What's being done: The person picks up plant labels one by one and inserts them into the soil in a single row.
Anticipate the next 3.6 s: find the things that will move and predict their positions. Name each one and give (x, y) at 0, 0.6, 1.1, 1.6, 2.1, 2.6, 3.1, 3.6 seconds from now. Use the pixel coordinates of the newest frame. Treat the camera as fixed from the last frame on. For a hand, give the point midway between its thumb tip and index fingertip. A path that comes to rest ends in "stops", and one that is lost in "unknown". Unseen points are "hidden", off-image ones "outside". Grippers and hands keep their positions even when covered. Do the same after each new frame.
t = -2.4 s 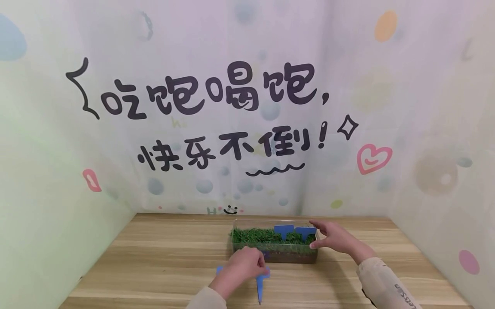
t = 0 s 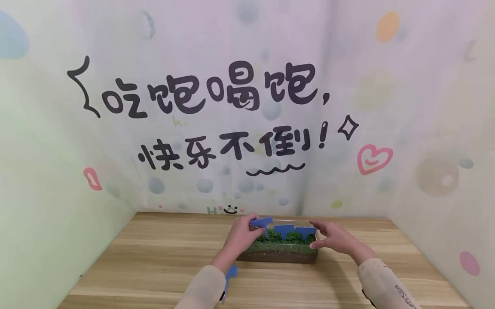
left hand: (264, 228) (263, 229) (261, 232) (261, 229) (249, 226) (230, 269) (224, 270) unknown

